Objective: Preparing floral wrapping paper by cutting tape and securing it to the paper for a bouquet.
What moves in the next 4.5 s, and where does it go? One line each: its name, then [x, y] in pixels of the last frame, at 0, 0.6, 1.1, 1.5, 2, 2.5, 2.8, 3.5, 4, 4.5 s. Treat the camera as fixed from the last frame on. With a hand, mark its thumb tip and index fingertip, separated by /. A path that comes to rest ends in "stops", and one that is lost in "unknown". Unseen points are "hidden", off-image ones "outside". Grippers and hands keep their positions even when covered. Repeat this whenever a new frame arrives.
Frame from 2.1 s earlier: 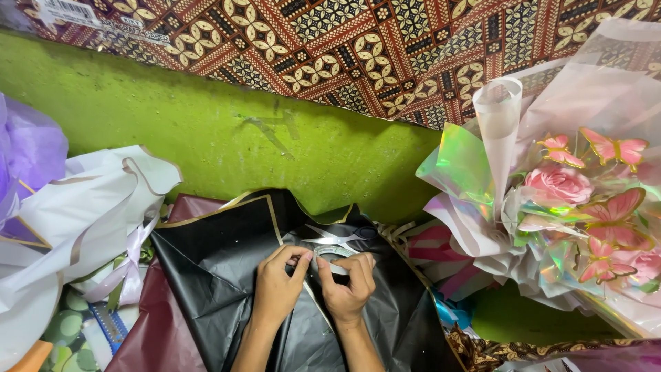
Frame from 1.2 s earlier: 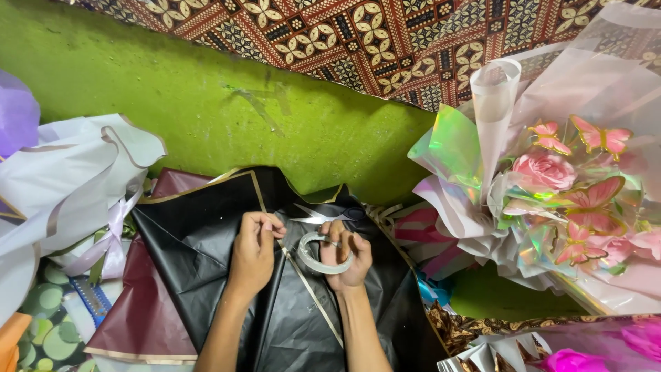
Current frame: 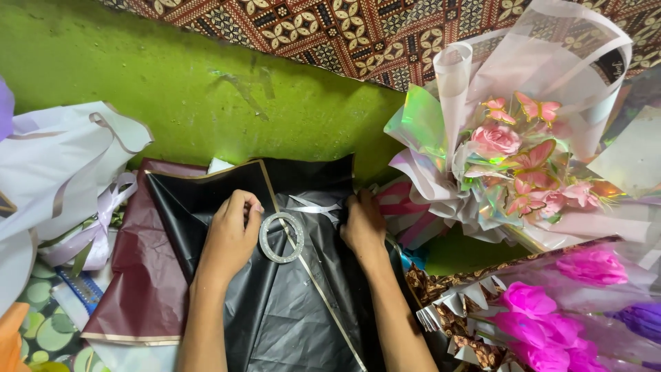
roll of clear tape: [281, 238] [267, 228] [262, 227] [255, 227] [253, 227] [268, 233] [282, 242] stops
black-handled scissors: [324, 210] [329, 225] [285, 234] [266, 230] [264, 228] [282, 227] [309, 228] [325, 231] [309, 186] [298, 171]
piece of clear tape: hidden hidden hidden hidden hidden hidden [247, 203] [249, 205] [268, 215] [271, 204]
left hand: [255, 207]/[256, 210] [245, 195]/[218, 179] [241, 200]/[218, 183] [226, 194]/[209, 181] [216, 176]/[197, 169] [200, 172]/[204, 170] [217, 182]/[221, 176] [236, 189]/[236, 180] [270, 224]/[263, 182] [269, 204]/[267, 183]
right hand: [346, 226]/[349, 206] [345, 255]/[365, 238] [311, 263]/[324, 229] [295, 254]/[306, 221] [284, 250]/[294, 220] [302, 242]/[306, 223] [324, 248]/[332, 237] [331, 253]/[327, 254] [289, 200]/[293, 207] [275, 193]/[279, 196]

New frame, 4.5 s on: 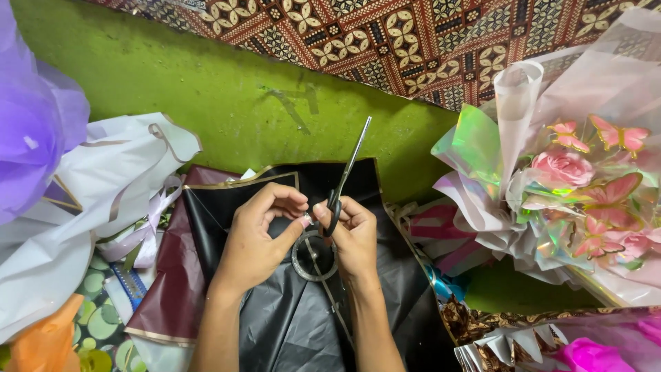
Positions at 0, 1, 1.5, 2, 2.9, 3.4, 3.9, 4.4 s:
black-handled scissors: [340, 188] [346, 186] [358, 182] [352, 186] [337, 199] [312, 215] [335, 206] [314, 212]
piece of clear tape: [309, 218] [312, 212] [323, 213] [324, 203] [287, 183] [288, 193] hidden hidden
left hand: [307, 219]/[307, 198] [302, 206]/[297, 194] [303, 224]/[309, 200] [319, 208]/[323, 203] [286, 195]/[285, 193] [285, 201]/[289, 201] [288, 202]/[292, 201] [287, 195]/[257, 156]
right hand: [314, 207]/[317, 210] [316, 216]/[322, 208] [328, 211]/[334, 204] [319, 211]/[326, 202] [327, 227]/[342, 221] [319, 265]/[334, 242] [328, 237]/[345, 235] [331, 233]/[338, 214]

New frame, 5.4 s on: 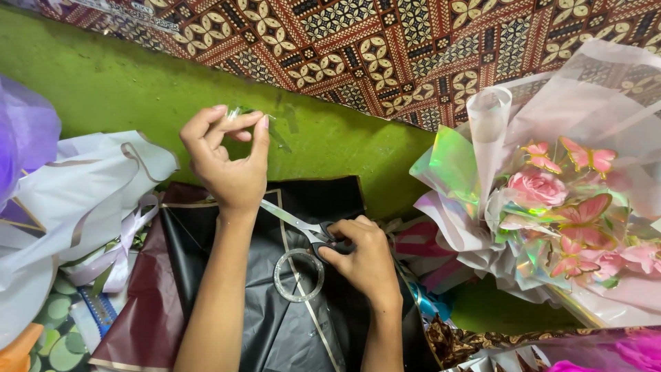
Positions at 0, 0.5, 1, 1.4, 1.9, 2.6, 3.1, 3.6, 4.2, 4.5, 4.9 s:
black-handled scissors: [309, 229] [318, 239] [314, 260] hidden hidden [305, 274] [305, 274] [305, 274] [305, 274] [305, 274] [302, 262]
black wrapping paper with gold trim: [290, 305] [290, 305] [290, 305] [290, 305] [290, 305] [290, 305] [290, 305] [290, 305] [290, 305] [282, 317] [284, 317]
piece of clear tape: hidden hidden hidden [275, 260] [258, 290] [268, 350] [264, 346] [258, 346] hidden hidden hidden
crumpled scrap of clear tape: [238, 113] [254, 113] stops
left hand: [267, 116]/[224, 106] [255, 162]/[239, 136] [256, 234]/[249, 225] [280, 274]/[273, 260] [253, 303]/[256, 290] [265, 351]/[265, 350] [258, 345]/[254, 350] [248, 339]/[244, 347] outside outside [288, 308]/[283, 298]
right hand: [320, 253]/[328, 237] [332, 261]/[337, 247] [328, 261]/[326, 241] [270, 268]/[273, 257] [259, 290]/[267, 285] [271, 352]/[288, 354] [269, 349]/[291, 346] [277, 363]/[303, 347] [279, 324]/[301, 336] [312, 296]/[326, 301] [306, 278]/[320, 265]

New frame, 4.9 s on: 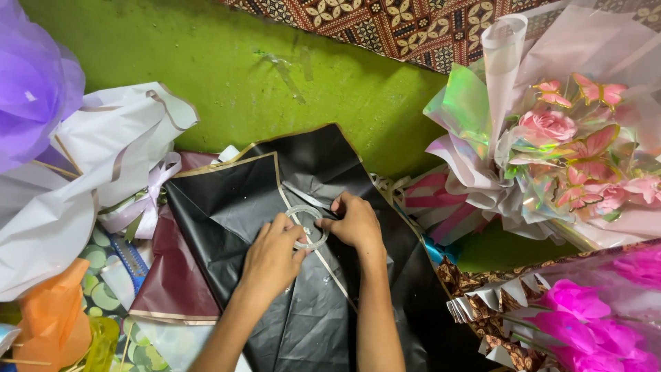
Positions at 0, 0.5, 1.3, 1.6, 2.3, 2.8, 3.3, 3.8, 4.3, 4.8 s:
roll of clear tape: [306, 227] [310, 204] [317, 222] [310, 227] [315, 224] [314, 223] [315, 219] [322, 212] [311, 224] [318, 223]
black-handled scissors: [319, 206] [314, 191] stops
left hand: [305, 253]/[300, 244] [313, 200]/[312, 199] [304, 233]/[322, 226] [301, 232]/[314, 235] [304, 234]/[320, 232] [295, 232]/[313, 234] [297, 229]/[315, 229] [308, 226]/[328, 224] [303, 233]/[310, 238] [301, 240]/[324, 232]
right hand: [321, 227]/[334, 216] [351, 196]/[326, 194] [333, 197]/[330, 219] [314, 204]/[320, 222] [320, 200]/[322, 219] [345, 193]/[324, 220] [344, 194]/[327, 222] [345, 188]/[336, 213] [308, 204]/[316, 221] [333, 188]/[333, 213]

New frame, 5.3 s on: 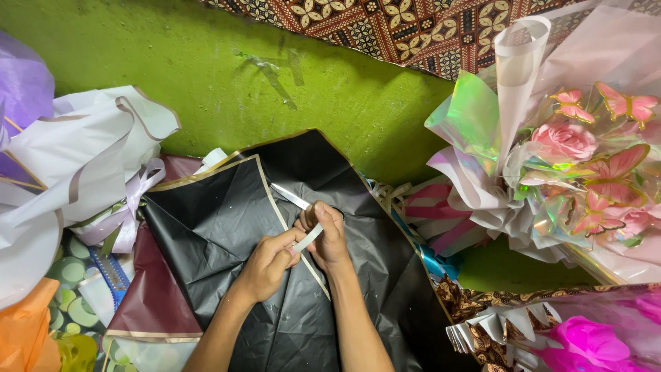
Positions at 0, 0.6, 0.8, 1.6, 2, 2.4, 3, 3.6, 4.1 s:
roll of clear tape: [309, 238] [306, 213] [307, 214] [333, 229] [322, 246] [284, 247] [299, 250] [284, 226] [272, 225]
black-handled scissors: [304, 205] [304, 205] [304, 205] [304, 205] [304, 205] [317, 208] [321, 215] [333, 207] [305, 220]
left hand: [293, 250]/[308, 255] [279, 223]/[280, 215] [282, 221]/[283, 217] [262, 219]/[259, 219] [257, 213]/[258, 215] [257, 214]/[258, 214] [287, 210]/[287, 212] [257, 195]/[253, 198] [263, 198]/[257, 202]
right hand: [317, 203]/[320, 225] [323, 205]/[323, 218] [317, 206]/[321, 216] [376, 209]/[356, 228] [329, 234]/[342, 238] [330, 223]/[341, 220] [332, 232]/[334, 220] [350, 226]/[355, 211] [330, 251]/[335, 212]

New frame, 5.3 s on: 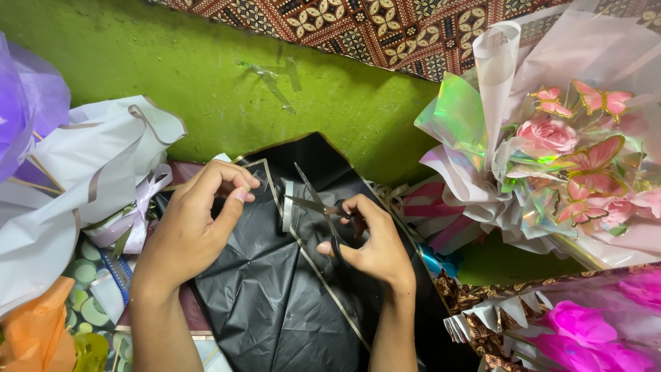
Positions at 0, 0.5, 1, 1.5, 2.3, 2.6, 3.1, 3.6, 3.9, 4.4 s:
roll of clear tape: [287, 207] [279, 206] [265, 212] [267, 211] [267, 210] [270, 210] [268, 204] stops
black-handled scissors: [324, 210] [331, 236] [327, 234] [325, 232] [340, 225] [328, 215] [332, 212] [332, 212] [332, 212] hidden
piece of clear tape: hidden hidden hidden hidden hidden hidden [313, 224] [320, 232] [318, 237] [317, 243]
left hand: [244, 190]/[244, 196] [255, 198]/[255, 208] [268, 211]/[268, 216] [274, 214]/[273, 220] [264, 208]/[266, 211] [265, 207]/[268, 214] [300, 229]/[304, 238] [306, 238]/[307, 248] stops
right hand: [319, 246]/[343, 221] [333, 272]/[343, 255] [330, 269]/[352, 257] [328, 269]/[351, 255] [332, 251]/[353, 249] [326, 237]/[358, 240] [338, 251]/[330, 220] [332, 230]/[335, 228] [324, 243]/[329, 232] [322, 241]/[321, 240]

